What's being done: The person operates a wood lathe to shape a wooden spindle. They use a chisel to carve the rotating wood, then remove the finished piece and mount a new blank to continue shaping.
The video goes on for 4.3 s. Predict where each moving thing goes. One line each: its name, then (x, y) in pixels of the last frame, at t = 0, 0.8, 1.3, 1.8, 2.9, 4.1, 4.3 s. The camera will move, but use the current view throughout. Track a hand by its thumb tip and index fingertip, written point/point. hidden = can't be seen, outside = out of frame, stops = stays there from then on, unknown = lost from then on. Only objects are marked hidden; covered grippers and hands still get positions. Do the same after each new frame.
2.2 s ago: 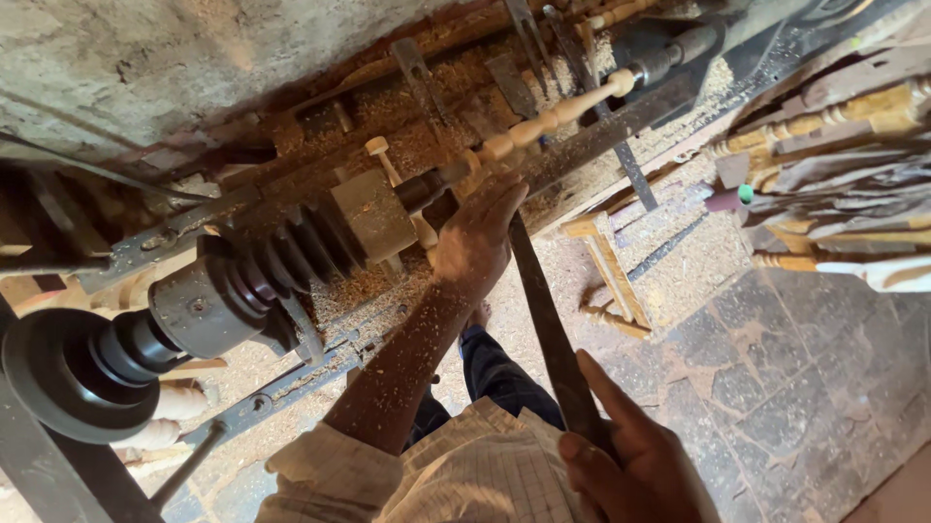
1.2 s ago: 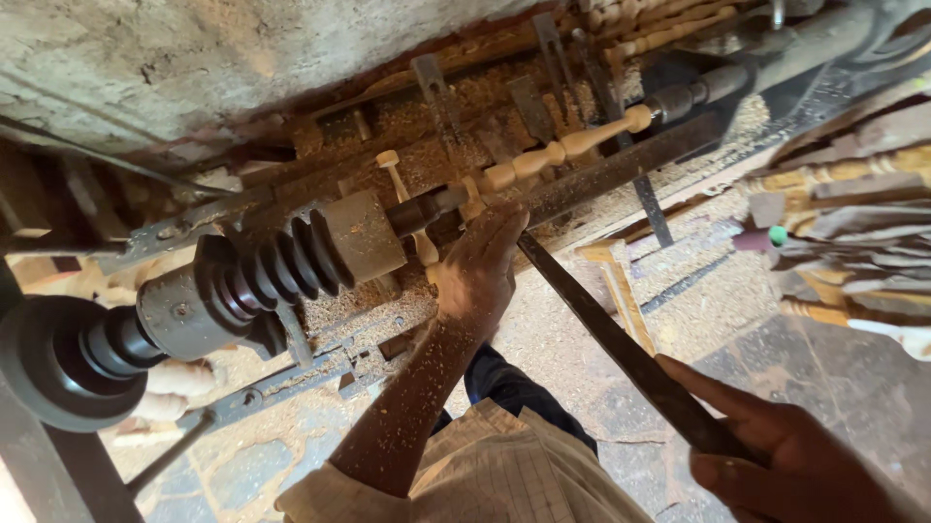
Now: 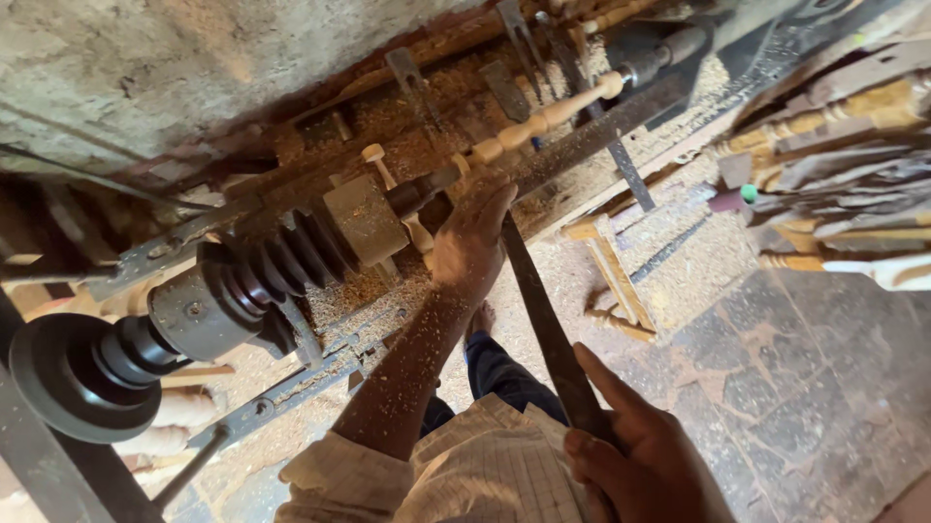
long flat steel chisel: (545, 323) (507, 335) (504, 329) (529, 327) (614, 266) (575, 296) (590, 285)
left hand: (490, 210)/(510, 184) (510, 207)/(512, 189) (506, 198)/(514, 191) (498, 201)/(514, 186) (514, 212)/(514, 187) (485, 211)/(499, 181) (486, 208)/(497, 180)
right hand: (576, 450)/(585, 373) (497, 440)/(534, 370) (493, 435)/(532, 358) (535, 431)/(555, 352) (711, 324)/(662, 277) (651, 397)/(616, 319) (677, 375)/(639, 304)

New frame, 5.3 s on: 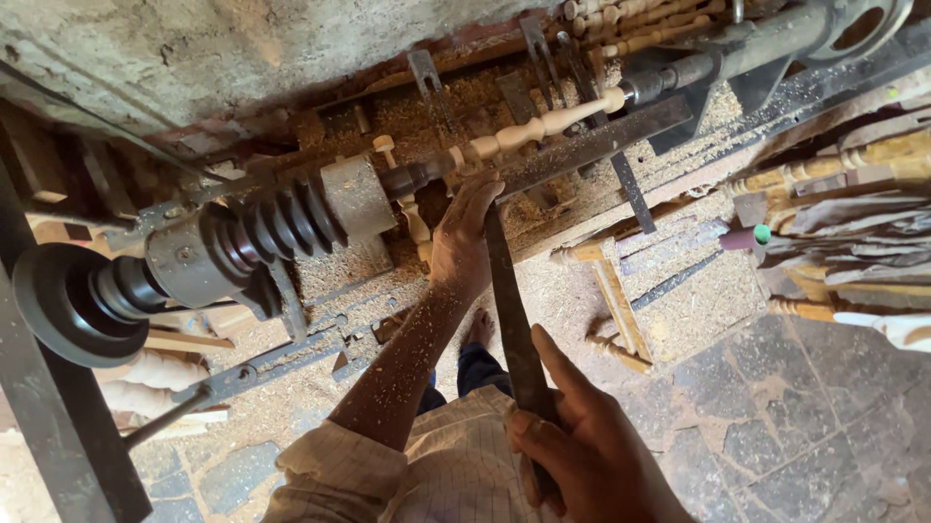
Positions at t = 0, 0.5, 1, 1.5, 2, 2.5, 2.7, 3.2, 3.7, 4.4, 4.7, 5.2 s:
long flat steel chisel: (512, 317) (559, 300) (593, 275) (560, 292) (489, 311) (450, 304) (463, 296) (715, 380) (705, 286) (613, 228) (537, 202) (487, 161)
left hand: (501, 203)/(496, 183) (501, 217)/(505, 181) (502, 216)/(501, 185) (486, 221)/(492, 183) (493, 206)/(500, 177) (482, 217)/(492, 178) (468, 220)/(484, 179) (477, 144)/(455, 144) (510, 123)/(499, 116) (419, 178)/(414, 166) (428, 165)/(423, 150) (492, 230)/(483, 235)
right hand: (522, 422)/(543, 344) (610, 405)/(605, 328) (682, 377)/(642, 300) (620, 402)/(603, 328) (479, 414)/(509, 318) (420, 401)/(448, 320) (450, 387)/(464, 325) (670, 493)/(683, 408) (725, 384)/(692, 320) (654, 306)/(624, 254) (539, 244)/(533, 193) (520, 238)/(520, 196)

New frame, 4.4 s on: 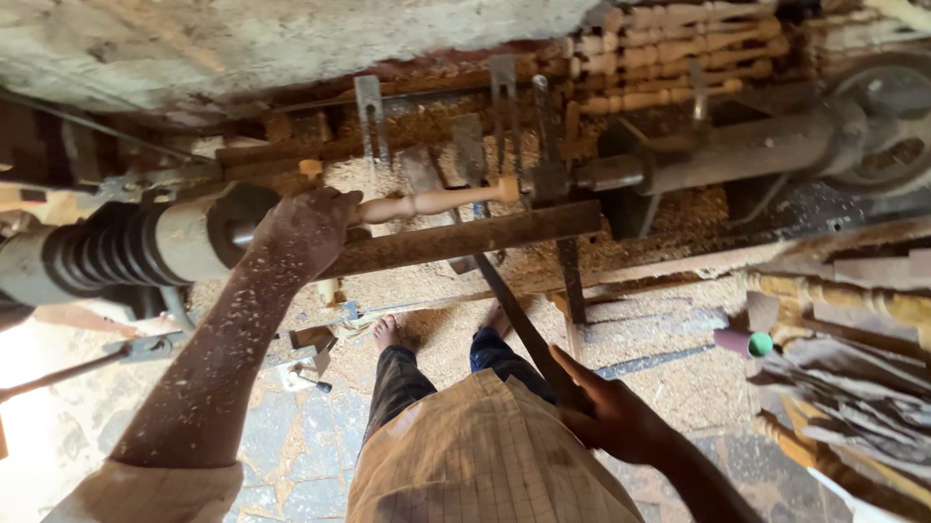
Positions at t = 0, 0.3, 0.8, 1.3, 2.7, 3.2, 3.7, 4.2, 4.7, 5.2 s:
long flat steel chisel: (521, 323) (468, 264) (444, 201) (440, 159) stops
folded sandpaper strip: hidden hidden hidden (423, 327) (356, 177) (376, 156) (335, 196) (323, 197) (336, 186) (379, 155)
left hand: (345, 212)/(351, 196) (344, 206)/(348, 188) (439, 270)/(435, 271) (445, 328)/(431, 325) (315, 377)/(279, 374) (325, 429)/(313, 423) (323, 442)/(320, 443) (311, 368)/(310, 353) (310, 470)/(305, 469) (287, 313)/(279, 295)
right hand: (559, 413)/(555, 342) (468, 304)/(479, 249) (466, 286)/(482, 240) (450, 299)/(464, 259) (367, 211)/(375, 184) (397, 212)/(404, 166) (389, 235)/(347, 197) (377, 230)/(351, 193) (391, 215)/(374, 186) (422, 198)/(417, 169)

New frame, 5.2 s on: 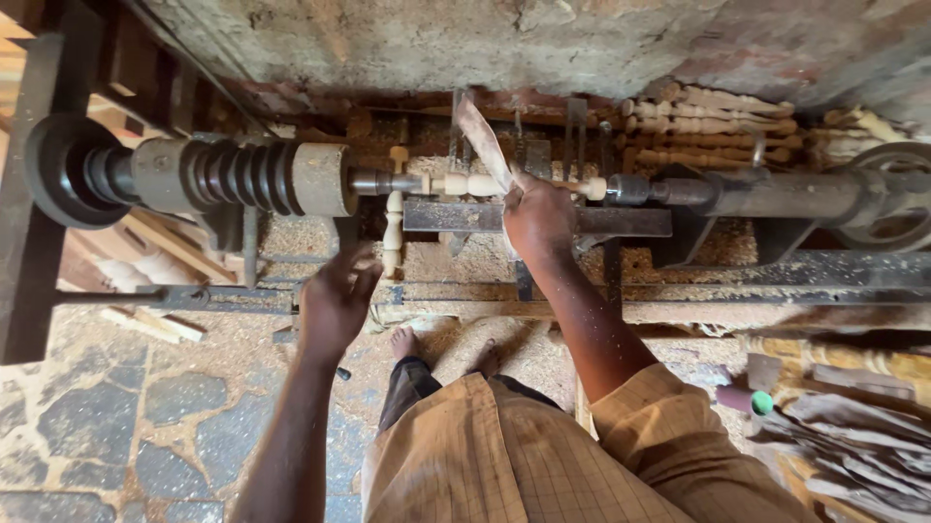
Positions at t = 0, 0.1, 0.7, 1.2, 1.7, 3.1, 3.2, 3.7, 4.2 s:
folded sandpaper strip: (486, 148) (505, 143) (499, 179) (506, 175) (511, 167) (557, 148) (565, 149) (606, 157) (579, 175)
left hand: (377, 265)/(370, 249) (390, 232)/(386, 221) (494, 200)/(477, 180) (484, 204)/(474, 169) (476, 173)/(468, 152) (457, 187)/(469, 169) (439, 214)/(455, 197) (352, 366)/(311, 356) (349, 347)/(317, 353)
right hand: (513, 191)/(513, 167) (521, 191)/(530, 155) (531, 217)/(528, 179) (528, 222)/(530, 175) (534, 193)/(536, 171) (565, 191)/(576, 199) (570, 192)/(581, 197) (610, 202)/(623, 181) (621, 225)/(607, 181)

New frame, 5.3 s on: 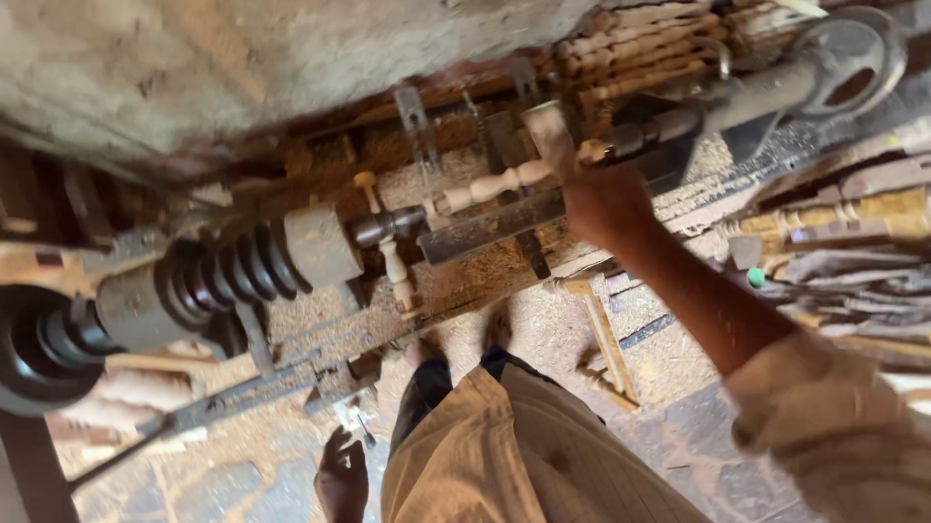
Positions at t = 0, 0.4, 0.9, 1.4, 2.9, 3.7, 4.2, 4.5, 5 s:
turned wooden spindle: (512, 179) (512, 179) (512, 179) (525, 179) (504, 195) (467, 199) (441, 226) (480, 203) (472, 216)
folded sandpaper strip: (553, 142) (523, 284) (654, 177) (636, 73) outside outside (911, 108) outside outside
bent metal tailstock locking lever: (719, 55) (719, 55) (719, 55) (649, 71) (710, 45) stops
left hand: (357, 437)/(340, 421) (335, 379)/(332, 370) (432, 330)/(416, 308) (531, 180)/(512, 168) (508, 189)/(491, 193) (514, 194)/(474, 195) (479, 245)/(439, 248) (523, 190)/(494, 182) (505, 199)/(479, 178)
right hand: (580, 196)/(562, 148) (525, 314)/(528, 304) (652, 184)/(646, 182) (640, 75)/(638, 66) outside outside (913, 52)/outside outside outside

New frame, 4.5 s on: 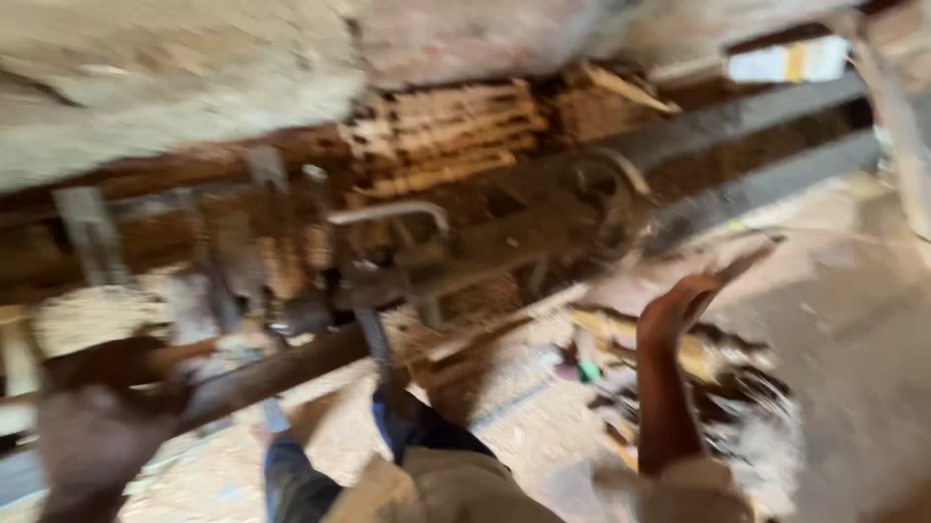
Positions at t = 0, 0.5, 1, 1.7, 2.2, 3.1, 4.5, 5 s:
turned wooden spindle: (131, 370) (121, 387) (490, 300) (622, 84) (616, 94) hidden hidden hidden
folded sandpaper strip: (735, 270) (752, 189) hidden hidden hidden hidden hidden hidden
left hand: (198, 352)/(160, 338) (171, 365)/(135, 334) (487, 347)/(475, 285) (501, 323)/(485, 237) (506, 319)/(489, 237) (509, 321)/(504, 287) outside outside
right hand: (725, 225)/(770, 214) (710, 175)/(757, 163) (478, 386)/(478, 345) (637, 98)/(655, 89) (645, 143)/(666, 141) (657, 203)/(647, 185) outside (153, 484)/(140, 461)

